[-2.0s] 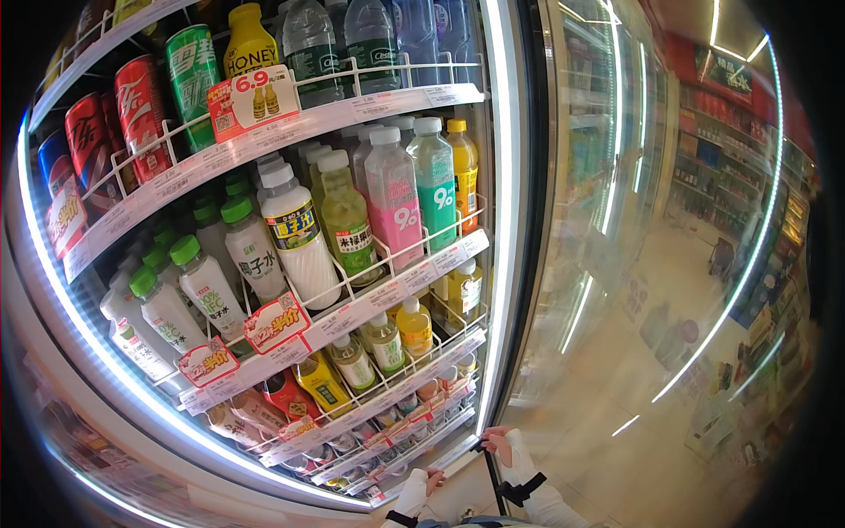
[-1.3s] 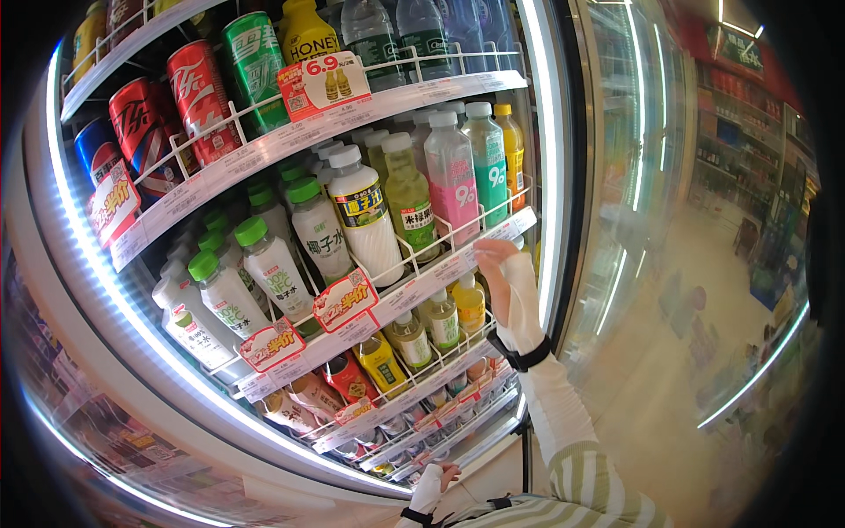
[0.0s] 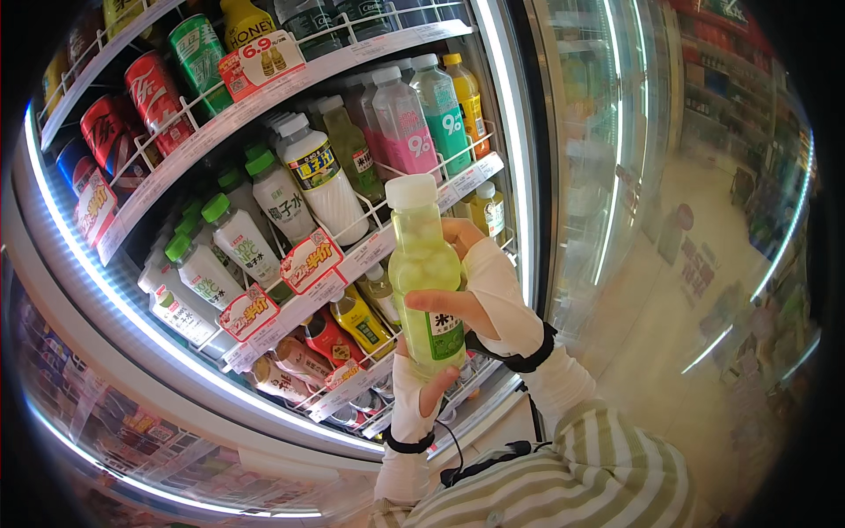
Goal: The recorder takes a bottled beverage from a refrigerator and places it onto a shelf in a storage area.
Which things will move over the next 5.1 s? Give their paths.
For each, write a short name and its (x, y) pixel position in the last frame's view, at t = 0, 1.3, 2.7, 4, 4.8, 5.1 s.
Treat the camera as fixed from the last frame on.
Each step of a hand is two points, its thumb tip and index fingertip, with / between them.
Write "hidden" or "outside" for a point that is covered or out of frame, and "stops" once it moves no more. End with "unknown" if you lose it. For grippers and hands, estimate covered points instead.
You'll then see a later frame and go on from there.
pale green drink bottle with white cap: (426, 277) (451, 296) (476, 292) (407, 320) (437, 311) (449, 307)
left hand: (444, 369)/(420, 317) (402, 391)/(415, 367) (430, 384)/(441, 375) (410, 412)/(412, 360) (402, 386)/(415, 356) (406, 372)/(413, 353)
right hand: (411, 291)/(428, 232) (474, 258)/(413, 262) (513, 252)/(444, 250) (467, 282)/(416, 273) (439, 307)/(422, 284) (441, 325)/(429, 289)

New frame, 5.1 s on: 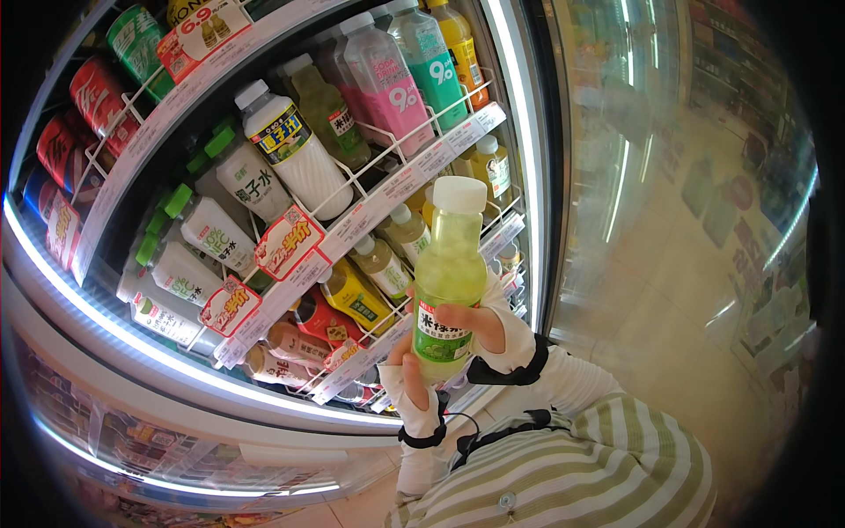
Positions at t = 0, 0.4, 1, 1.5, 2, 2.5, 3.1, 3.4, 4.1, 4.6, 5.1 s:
pale green drink bottle with white cap: (449, 280) (460, 279) (420, 277) (348, 84) (329, 111) (333, 116) (319, 121) stops
glass fridge door with long red promotional strip: (673, 224) (673, 224) (673, 224) (673, 224) (673, 224) (673, 224) (673, 224) (673, 224) (704, 312) (321, 409) (245, 340)
left hand: (403, 355)/(412, 330) (459, 372)/(430, 321) (433, 363)/(384, 329) (431, 369)/(401, 338) (428, 363)/(408, 340) (439, 369)/(428, 351) (446, 410)/(442, 401) (476, 432)/(472, 418) (485, 492)/(504, 476) (416, 491)/(428, 465) (400, 515)/(401, 506)
right hand: (436, 309)/(424, 263) (459, 292)/(436, 266) (399, 326)/(411, 250) (337, 129)/(365, 73) (337, 154)/(361, 90) (349, 147)/(369, 103) (441, 246)/(437, 235) (493, 292)/(484, 279) outside outside/(453, 517) (322, 472)/(323, 456)

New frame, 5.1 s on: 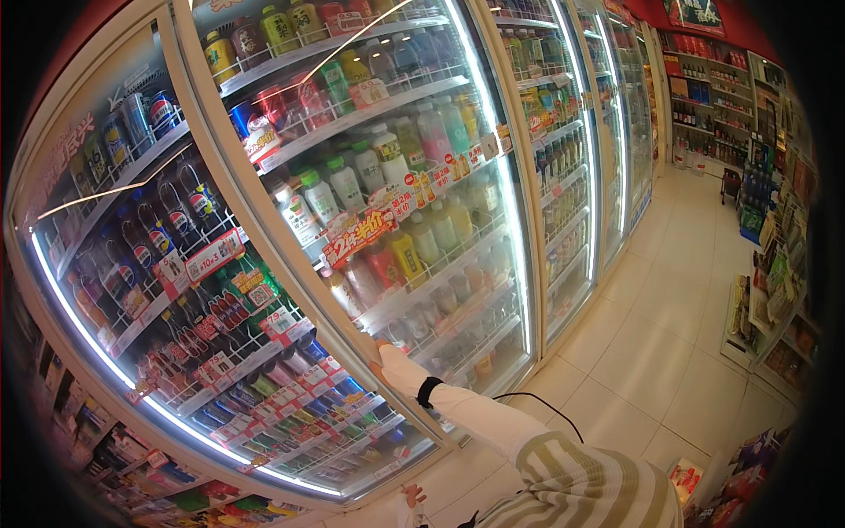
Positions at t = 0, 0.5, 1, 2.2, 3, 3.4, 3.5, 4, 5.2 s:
glass fridge door with long red promotional strip: (396, 218) (421, 206) (451, 198) stops
glass fridge door with bottle promotion stickers: (556, 158) (556, 158) (556, 158) (556, 158) (556, 158) (556, 158) (571, 133) (564, 137) (573, 149)
left hand: (418, 480)/(418, 478) (404, 522)/(402, 516) (454, 448)/(453, 449) (625, 257)/(621, 257) (624, 196)/(623, 198) (630, 168)/(620, 165) (626, 160)/(617, 158) (622, 153)/(621, 162) (616, 160)/(614, 165)
right hand: (390, 353)/(393, 345) (382, 340)/(384, 329) (456, 369)/(452, 362) (699, 370)/(697, 371) (704, 274)/(701, 277) (679, 221)/(678, 223) (664, 197)/(662, 198) (623, 147)/(623, 149) (620, 139)/(619, 144)

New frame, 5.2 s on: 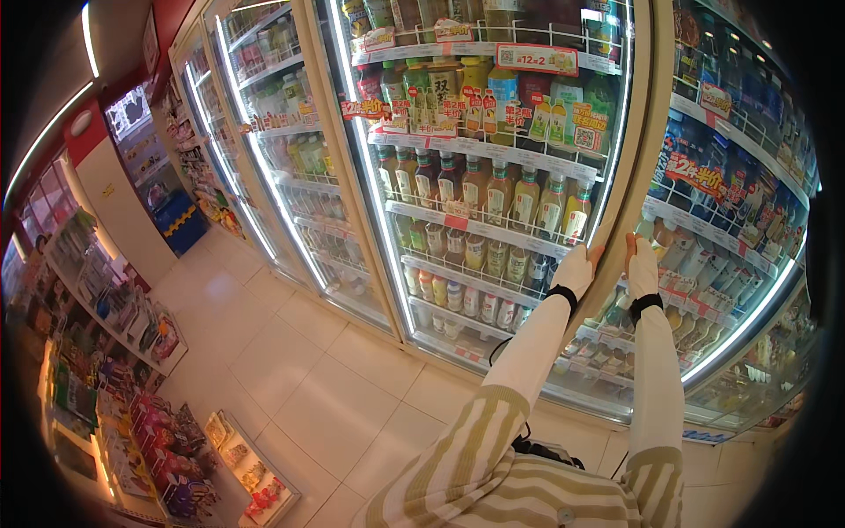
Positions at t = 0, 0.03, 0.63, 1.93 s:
glass fridge door with bottle promotion stickers: (482, 161) (486, 162) (485, 145) (231, 215)
left hand: (591, 252)/(586, 257) (591, 254)/(587, 257) (580, 257)/(577, 255) (266, 419)/(266, 401)

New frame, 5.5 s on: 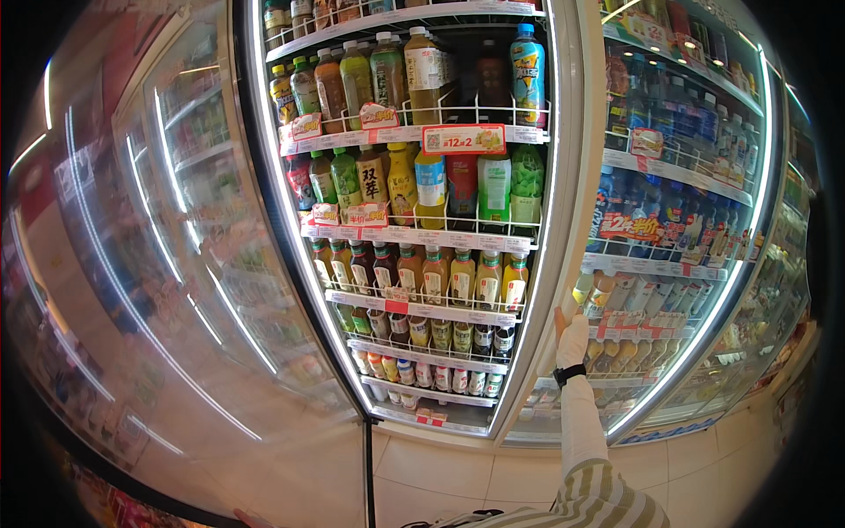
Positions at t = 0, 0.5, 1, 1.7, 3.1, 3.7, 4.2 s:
glass fridge door with bottle promotion stickers: hidden hidden (214, 335) hidden (204, 320) (183, 232) (185, 233)
right hand: (563, 310)/(568, 307) (557, 325)/(571, 313) (470, 421)/(439, 430) (474, 497)/(434, 489) (439, 416)/(443, 410) (504, 383)/(510, 383) (502, 381)/(510, 382)

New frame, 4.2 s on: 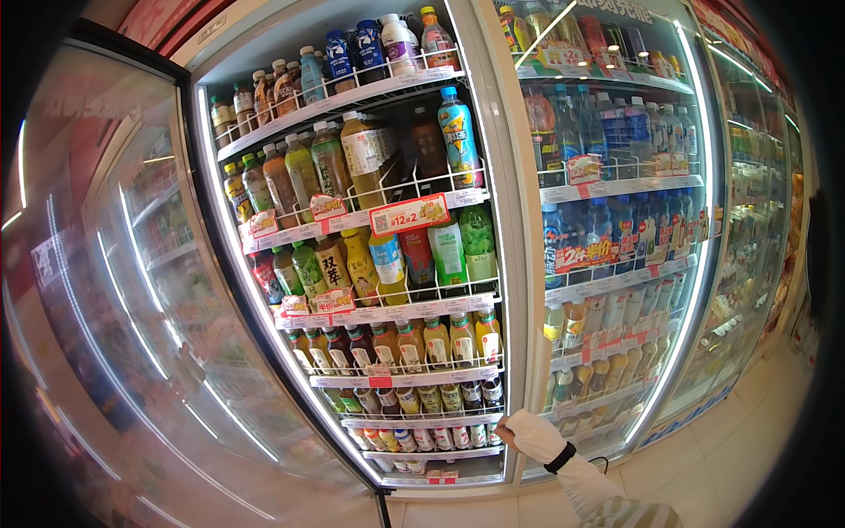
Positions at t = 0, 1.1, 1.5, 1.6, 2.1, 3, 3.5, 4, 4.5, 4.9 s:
glass fridge door with bottle promotion stickers: (165, 337) (222, 435) (228, 438) (230, 442) (224, 444) (260, 444) (257, 445) (257, 438) (207, 422) (199, 430)
right hand: (498, 431)/(507, 429) (519, 432)/(525, 424) (520, 436)/(525, 430) (519, 436)/(525, 430) (520, 439)/(525, 431) (523, 423)/(526, 407) (530, 412)/(540, 382) (532, 383)/(544, 362) (540, 380)/(548, 373) (543, 375)/(548, 376)

